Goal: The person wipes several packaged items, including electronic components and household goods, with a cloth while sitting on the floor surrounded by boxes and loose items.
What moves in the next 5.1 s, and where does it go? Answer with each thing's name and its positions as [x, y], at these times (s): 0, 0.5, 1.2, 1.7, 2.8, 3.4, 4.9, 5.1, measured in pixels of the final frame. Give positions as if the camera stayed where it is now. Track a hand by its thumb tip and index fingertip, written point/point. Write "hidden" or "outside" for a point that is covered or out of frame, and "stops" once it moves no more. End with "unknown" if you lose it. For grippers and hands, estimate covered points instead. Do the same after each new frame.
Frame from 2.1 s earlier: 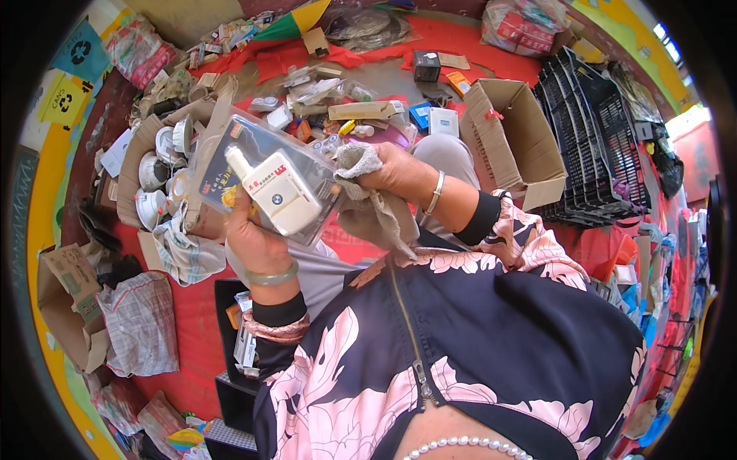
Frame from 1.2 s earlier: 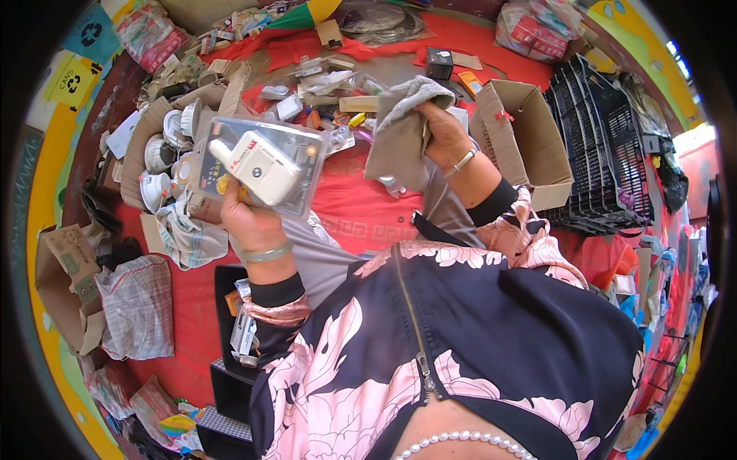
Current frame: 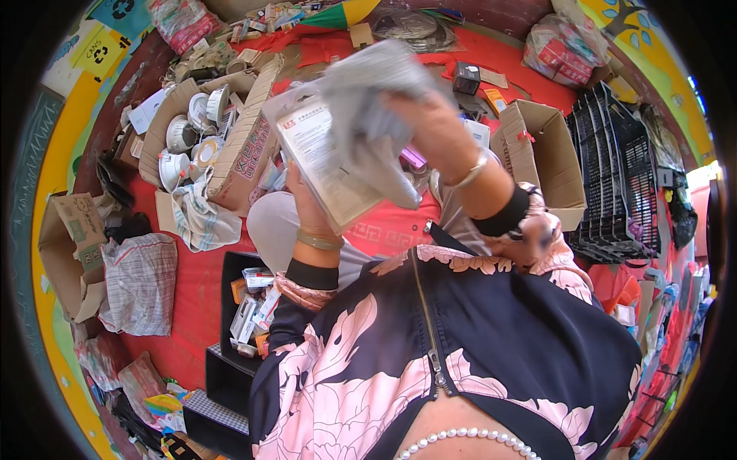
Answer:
grey wiping cloth: [374, 109] [326, 117] [337, 138] [338, 145] [336, 189] [395, 66] [421, 174] [426, 177]
white device in clear blister pack: [322, 155] [357, 180] [347, 169] [362, 179] [305, 118] [301, 141] [240, 329] [236, 303]
left hand: [289, 160]/[323, 132] [312, 156]/[350, 137] [295, 162]/[330, 136] [316, 156]/[337, 137] [262, 164]/[309, 121] [245, 156]/[285, 107] [222, 326]/[236, 321] [228, 291]/[220, 307]
right hand: [386, 108]/[373, 90] [344, 146]/[328, 115] [382, 157]/[341, 145] [366, 146]/[333, 121] [371, 192]/[357, 163] [411, 60]/[400, 34] [422, 137]/[413, 135] [429, 139]/[420, 138]

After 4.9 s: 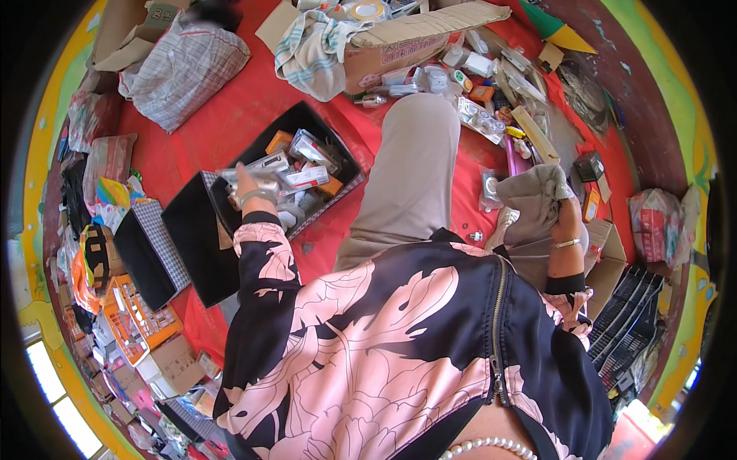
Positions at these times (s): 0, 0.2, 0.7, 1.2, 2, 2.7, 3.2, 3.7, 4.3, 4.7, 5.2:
grey wiping cloth: [530, 205] [530, 209] [528, 213] [539, 198] [533, 193] [603, 195] [555, 200] [564, 194] [620, 204] [586, 179] [612, 197]
white device in clear blister pack: [253, 178] [271, 153] stops
white device in clear blister pack: hidden hidden hidden [464, 110] [449, 106] [563, 126] [581, 194] [574, 179] [575, 159] [573, 174] [569, 187]
left hand: [238, 163]/[254, 168] [273, 137]/[250, 144] [308, 135]/[306, 136] [346, 115]/[338, 121] [442, 112]/[429, 109] [477, 98]/[489, 90] [534, 139]/[542, 142] [540, 176]/[545, 156] [536, 198]/[542, 180] [535, 216]/[540, 204] [527, 214]/[538, 190]
right hand: [558, 183]/[552, 174] [559, 190]/[553, 181] [554, 193]/[548, 185] [556, 184]/[546, 183] [534, 188]/[528, 184] [617, 207]/[617, 193] [542, 196]/[573, 152] [570, 174]/[565, 165] [644, 218]/[638, 192] [588, 173]/[620, 165] [643, 214]/[638, 193]

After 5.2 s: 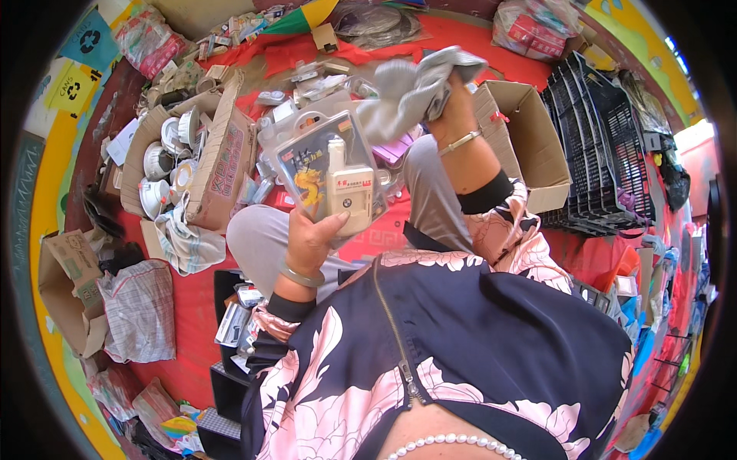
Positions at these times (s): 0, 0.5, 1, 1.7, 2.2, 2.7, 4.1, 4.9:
grey wiping cloth: [412, 92] [331, 199] [429, 39] [315, 168] [367, 136] [364, 119] [356, 161] [371, 161]
white device in clear blister pack: [328, 170] [353, 199] [325, 192] [341, 217] [323, 198] [275, 184] [285, 180] [268, 166]
left hand: [346, 213]/[343, 182] [360, 224]/[358, 190] [316, 243]/[322, 217] [331, 191]/[337, 185] [300, 179]/[302, 172] [218, 175]/[225, 157] [222, 173]/[227, 154] [201, 167]/[212, 146]
right hand: [451, 60]/[428, 54] [345, 179]/[336, 166] [415, 46]/[414, 30] [327, 167]/[320, 152] [357, 128]/[340, 113] [366, 82]/[348, 83] [338, 157]/[328, 147] [359, 143]/[354, 135]

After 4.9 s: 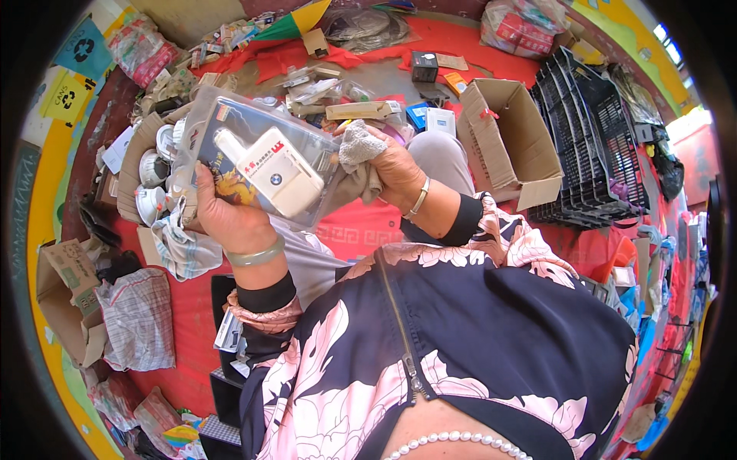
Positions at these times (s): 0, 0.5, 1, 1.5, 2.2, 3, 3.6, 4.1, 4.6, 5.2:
grey wiping cloth: [359, 159] [376, 123] [341, 144] [366, 137] [334, 156] [382, 140] [344, 138] [350, 187] [362, 119] [315, 126]
white device in clear blister pack: [260, 161] [291, 153] [342, 182] [335, 199] [343, 208] [278, 179] [309, 185] [272, 173] [261, 163] [317, 165]
left hand: [197, 170]/[206, 150] [202, 169]/[198, 156] [335, 165]/[330, 153] [333, 188]/[335, 180] [335, 187]/[343, 183] [232, 176]/[241, 158] [267, 168]/[273, 153] [228, 174]/[233, 161] [221, 168]/[221, 156] [287, 151]/[292, 134]
right hand: [347, 142]/[342, 135] [358, 113]/[351, 105] [347, 144]/[326, 128] [367, 114]/[350, 100] [335, 160]/[319, 144] [375, 99]/[363, 103] [313, 114]/[306, 114] [332, 171]/[323, 162] [382, 91]/[362, 80] [326, 122]/[316, 89]

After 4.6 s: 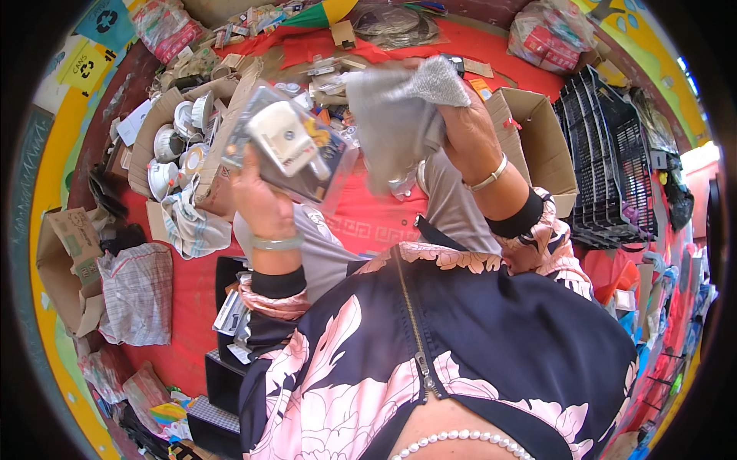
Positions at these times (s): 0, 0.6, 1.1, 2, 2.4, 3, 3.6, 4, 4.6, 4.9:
grey wiping cloth: [400, 115] [351, 115] [390, 140] [404, 86] [329, 119] [336, 218] [335, 121] [337, 159] [315, 161] [347, 204]
white device in clear blister pack: [288, 147] [347, 156] [340, 147] [323, 164] [354, 182] [311, 152] [345, 166] [297, 142] [302, 118] [200, 201]
left hand: [246, 147]/[247, 135] [319, 138]/[325, 121] [293, 134]/[299, 121] [263, 153]/[307, 123] [313, 142]/[354, 125] [258, 145]/[310, 115] [304, 143]/[341, 124] [255, 143]/[290, 110] [273, 138]/[303, 114] [147, 215]/[171, 168]
right hand: [423, 90]/[404, 76] [362, 113]/[357, 79] [375, 120]/[365, 116] [409, 62]/[398, 52] [363, 121]/[343, 100] [355, 209]/[334, 207] [355, 108]/[343, 95] [360, 174]/[357, 163] [317, 142]/[306, 120] [341, 171]/[317, 160]

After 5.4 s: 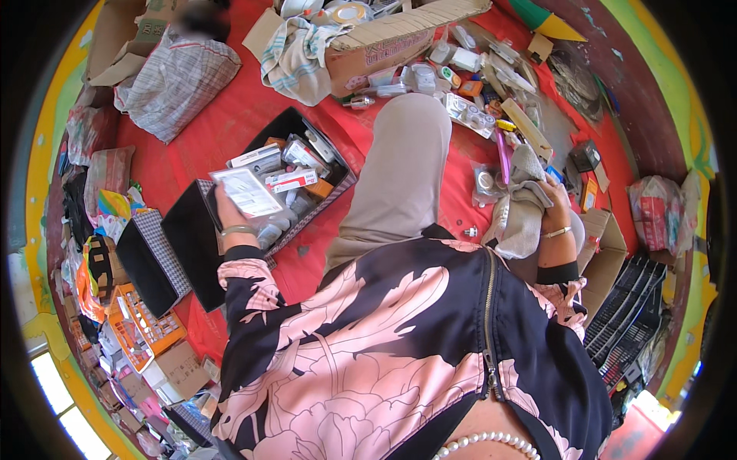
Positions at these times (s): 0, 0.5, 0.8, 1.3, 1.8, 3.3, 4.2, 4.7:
grey wiping cloth: [518, 207] [513, 206] [512, 205] [512, 205] [511, 202] [517, 185] [534, 230] [534, 217]
white device in clear blister pack: [248, 192] [298, 142] [292, 142] [310, 138] [307, 146] hidden hidden hidden
pink packet with light blue item: hidden hidden hidden hidden [406, 74] [427, 62] [622, 190] [606, 173]
left hand: [221, 182]/[236, 172] [283, 126]/[284, 130] [282, 143]/[278, 135] [303, 131]/[296, 124] [298, 137]/[291, 128] [384, 79]/[385, 79] [506, 92]/[511, 95] [514, 137]/[515, 119]
right hand: [536, 180]/[528, 167] [531, 184]/[525, 171] [527, 182]/[522, 170] [523, 184]/[518, 172] [518, 188]/[516, 174] [526, 186]/[521, 170] [565, 180]/[557, 161] [570, 181]/[554, 165]

